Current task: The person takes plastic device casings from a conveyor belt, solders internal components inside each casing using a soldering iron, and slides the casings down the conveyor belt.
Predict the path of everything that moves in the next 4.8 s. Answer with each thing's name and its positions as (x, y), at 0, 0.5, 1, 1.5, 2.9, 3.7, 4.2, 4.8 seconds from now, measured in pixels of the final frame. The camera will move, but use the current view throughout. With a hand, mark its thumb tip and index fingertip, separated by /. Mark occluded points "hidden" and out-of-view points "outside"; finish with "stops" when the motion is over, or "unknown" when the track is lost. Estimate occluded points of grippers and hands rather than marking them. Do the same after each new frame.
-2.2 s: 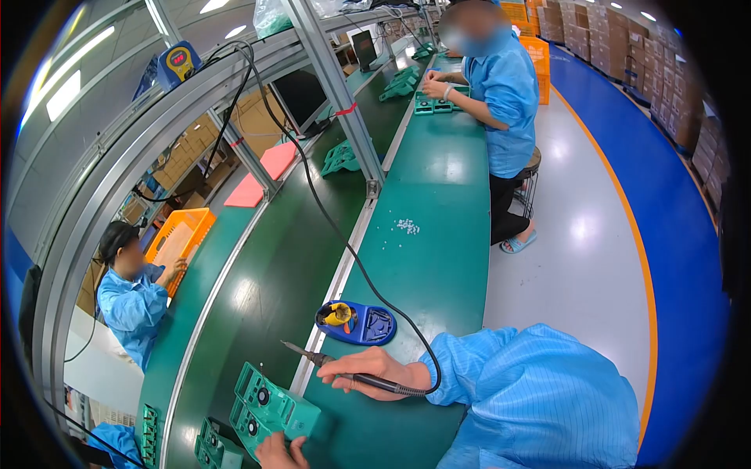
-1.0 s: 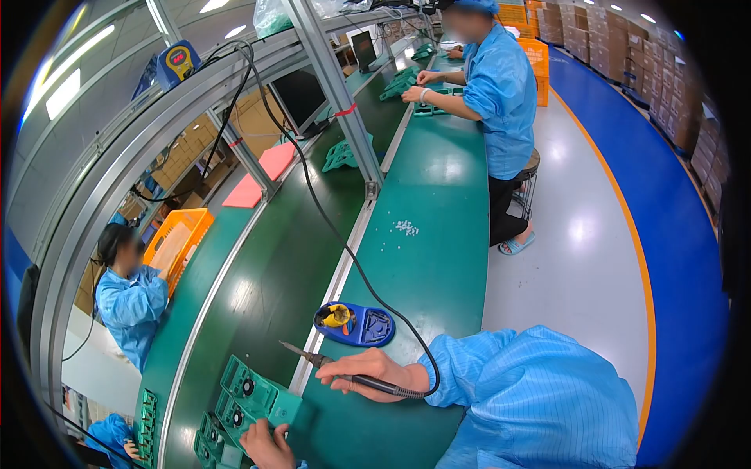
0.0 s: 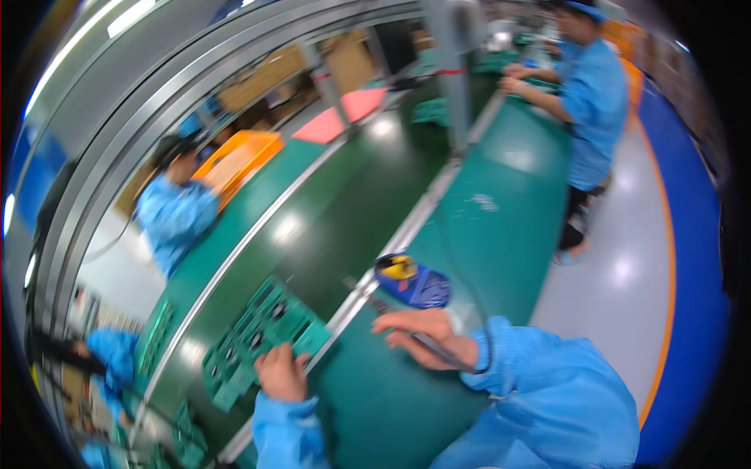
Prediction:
soldering iron: (411, 331) (406, 336) (403, 343) (395, 343) (369, 425) stops
pair of green plastic casings: (279, 328) (246, 322) (257, 345) stops
pair of green plastic casings: (228, 373) (228, 373) (228, 373) (229, 374) (310, 445) stops
left hand: (304, 357)/(291, 352) (301, 329)/(286, 317) (273, 378)/(244, 355) (253, 385)/(241, 380) (378, 460)/(357, 453) (378, 461)/(356, 454) unknown
right hand: (389, 337)/(380, 323) (394, 341)/(384, 331) (393, 351)/(383, 341) (385, 348)/(373, 338) (351, 435)/(349, 429) stops

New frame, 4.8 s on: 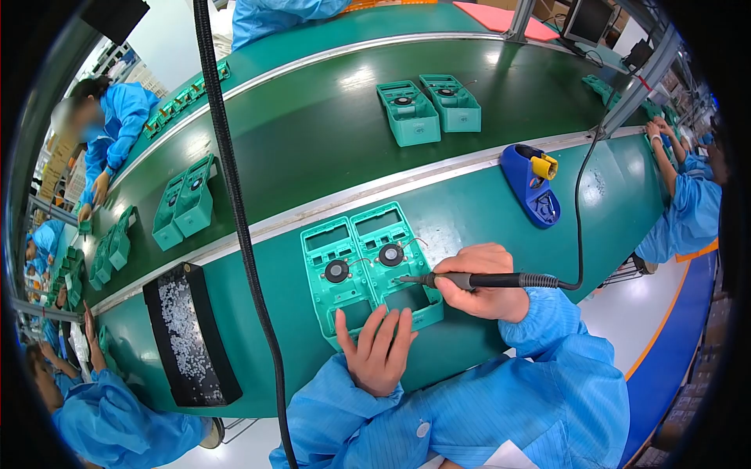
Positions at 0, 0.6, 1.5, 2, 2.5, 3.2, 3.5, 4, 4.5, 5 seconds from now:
soldering iron: (474, 280) (468, 289) (482, 278) (433, 291) (397, 303) (394, 305) (396, 303) (398, 309) stops
pair of green plastic casings: (368, 272) (370, 272) (371, 271) (359, 275) stops
left hand: (412, 335)/(404, 313) (413, 335)/(405, 312) (416, 335)/(407, 312) (363, 351)/(344, 330) stops
right hand: (438, 283)/(440, 273) (433, 289)/(436, 281) (444, 282)/(447, 274) (391, 303)/(389, 289) (364, 311)/(361, 297) (361, 312)/(360, 299) (363, 310)/(363, 297) (365, 317)/(364, 303) stops

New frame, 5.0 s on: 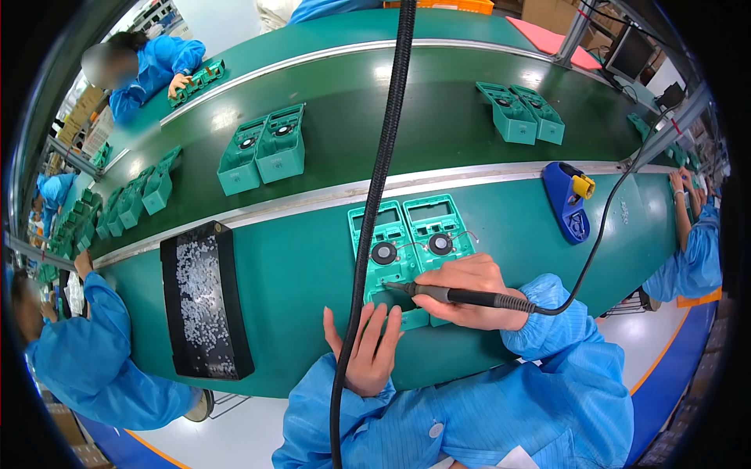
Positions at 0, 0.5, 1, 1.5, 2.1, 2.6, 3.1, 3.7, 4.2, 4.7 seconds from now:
soldering iron: (454, 295) (540, 270) (586, 247) (580, 245) (567, 254) (563, 252) (549, 257) (511, 293) (496, 290) (492, 288)
pair of green plastic casings: (411, 259) (425, 260) (464, 209) (447, 99) stops
pair of green plastic casings: (262, 150) (262, 150) (262, 150) (262, 150) (291, 126) (293, 135) (354, 290) (399, 270) (393, 269) (391, 269)
left hand: (398, 334)/(395, 310) (422, 339)/(411, 306) (439, 267)/(442, 245) (403, 138)/(403, 91) (283, 178)/(269, 140) (309, 185)/(293, 167) (399, 332)/(383, 311) (440, 346)/(424, 314) (421, 339)/(424, 316) (420, 339)/(423, 318)
right hand: (421, 300)/(424, 284) (508, 270)/(516, 236) (571, 243)/(573, 217) (562, 242)/(569, 220) (548, 255)/(554, 234) (546, 251)/(548, 229) (532, 259)/(535, 232) (472, 296)/(475, 283) (457, 289)/(461, 279) (458, 288)/(458, 278)

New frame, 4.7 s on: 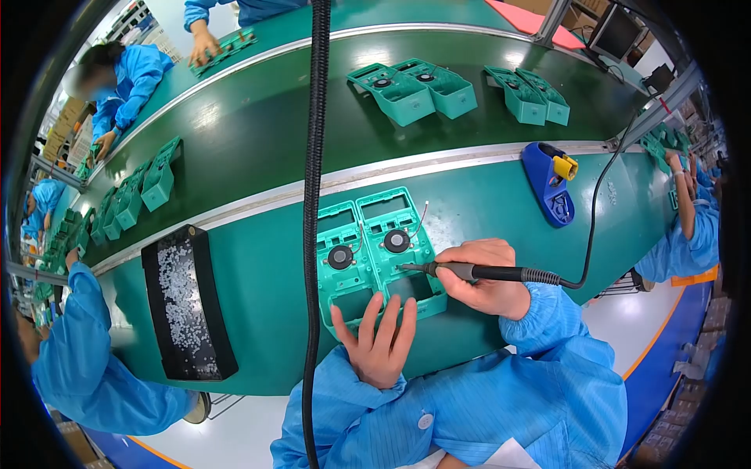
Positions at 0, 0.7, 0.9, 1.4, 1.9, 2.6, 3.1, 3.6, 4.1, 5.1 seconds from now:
soldering iron: (475, 271) (478, 269) (488, 270) (476, 280) (475, 280) (481, 269) (410, 290) (405, 290) (403, 290) (403, 299)
left hand: (409, 323)/(409, 303) (406, 324)/(410, 304) (402, 323)/(410, 305) (407, 323)/(409, 303) (403, 322)/(411, 304) (386, 336)/(370, 315) (367, 336)/(355, 314) stops
right hand: (442, 272)/(441, 262) (443, 269)/(443, 259) (448, 272)/(449, 261) (437, 279)/(441, 269) (437, 280)/(440, 270) (436, 278)/(435, 262) (375, 300)/(370, 280) (370, 301)/(366, 280) (370, 300)/(368, 281) (370, 308)/(367, 289)

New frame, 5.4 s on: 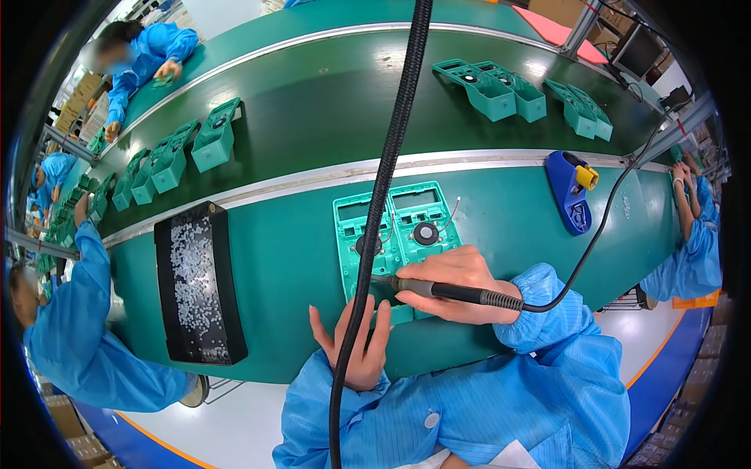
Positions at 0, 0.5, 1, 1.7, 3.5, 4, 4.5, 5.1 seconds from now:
soldering iron: (439, 290) (461, 282) (524, 258) (563, 247) hidden (542, 254) (543, 258) (536, 248)
pair of green plastic casings: hidden (399, 248) (409, 257) (398, 215) (431, 88) stops
pair of green plastic casings: (198, 144) (198, 144) (198, 144) (198, 144) (198, 144) (198, 144) (248, 101) (259, 289)
right hand: (405, 296)/(405, 277) (418, 293)/(419, 268) (490, 259)/(496, 230) (542, 240)/(543, 210) unknown

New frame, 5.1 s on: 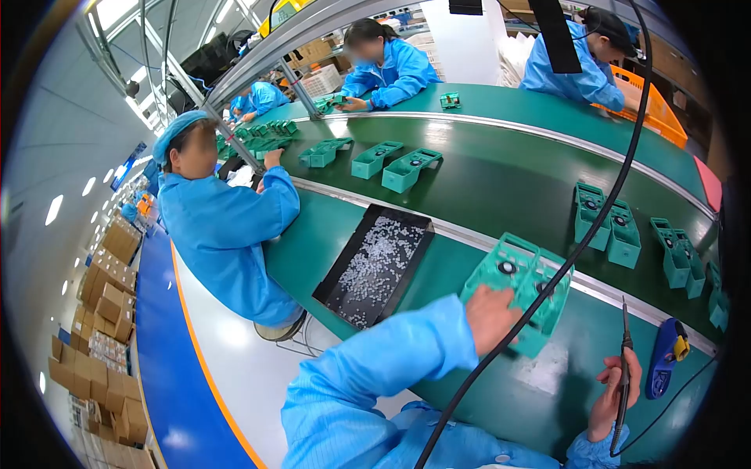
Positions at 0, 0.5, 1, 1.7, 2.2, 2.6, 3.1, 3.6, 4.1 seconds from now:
soldering iron: (624, 369) (620, 371) (619, 375) (603, 386) (598, 383) (597, 383) (596, 384) (605, 386) (595, 389)
pair of green plastic casings: (518, 291) (542, 335) (545, 336) (515, 341) stops
left hand: (509, 338)/(508, 321) (523, 392)/(525, 374) (517, 391)/(537, 358) (524, 391)/(540, 367) (524, 389)/(539, 368) unknown
right hand: (617, 368)/(626, 348) (611, 369)/(621, 350) (612, 372)/(627, 348) (584, 369)/(591, 364) (581, 367)/(587, 362) (581, 367)/(587, 360) (580, 366)/(585, 361) (587, 368)/(592, 364) (578, 369)/(585, 365)

